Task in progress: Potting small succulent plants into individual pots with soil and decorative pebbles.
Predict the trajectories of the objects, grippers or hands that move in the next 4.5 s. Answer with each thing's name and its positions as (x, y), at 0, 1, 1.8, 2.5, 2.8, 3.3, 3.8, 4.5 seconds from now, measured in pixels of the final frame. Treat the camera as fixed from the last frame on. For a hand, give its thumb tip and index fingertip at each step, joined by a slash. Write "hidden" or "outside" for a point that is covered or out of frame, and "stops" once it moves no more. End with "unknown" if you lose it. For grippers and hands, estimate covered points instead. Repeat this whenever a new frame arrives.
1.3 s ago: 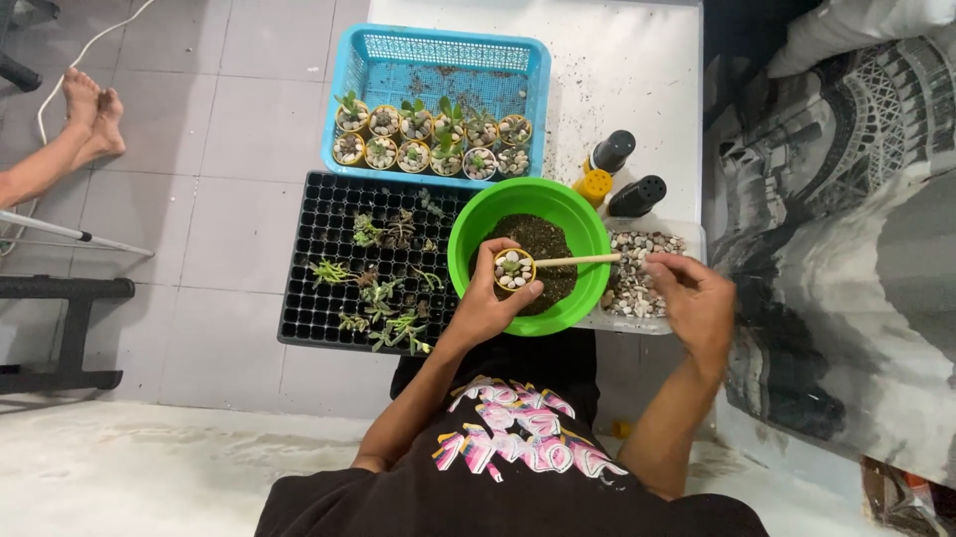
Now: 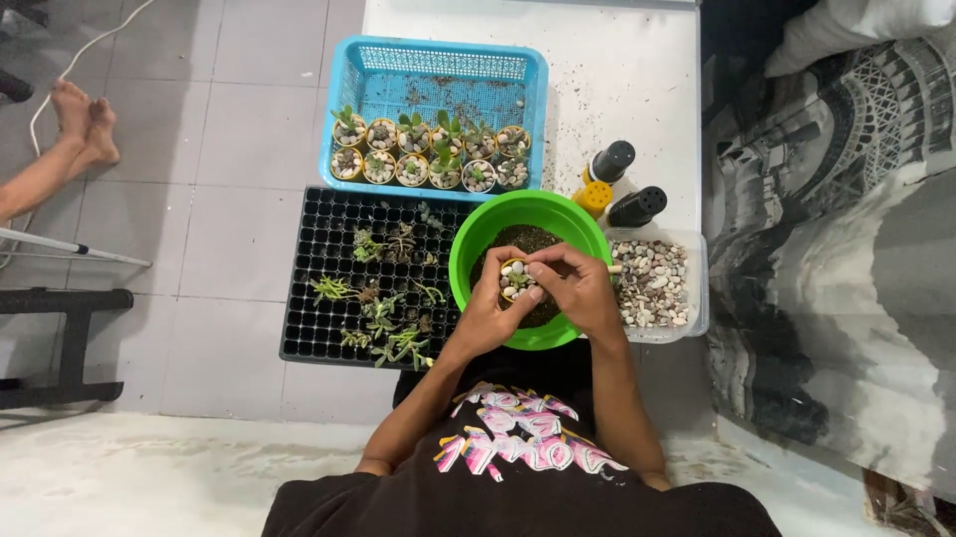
small yellow pot with succulent and pebbles: (517, 279) (518, 271) (455, 85) (511, 102) (512, 102) (522, 99) stops
left hand: (532, 290)/(521, 263) (540, 293)/(516, 250) (470, 117)/(461, 63) (491, 119)/(517, 100) (491, 118)/(523, 92) (474, 137)/(490, 115) (541, 316)/(542, 276) (492, 263)/(509, 233)
right hand: (533, 262)/(529, 257) (547, 257)/(531, 244) (519, 313)/(506, 298) (552, 298)/(536, 292) (551, 296)/(535, 289) (550, 299)/(548, 297) (481, 353)/(466, 279) (511, 313)/(500, 225)

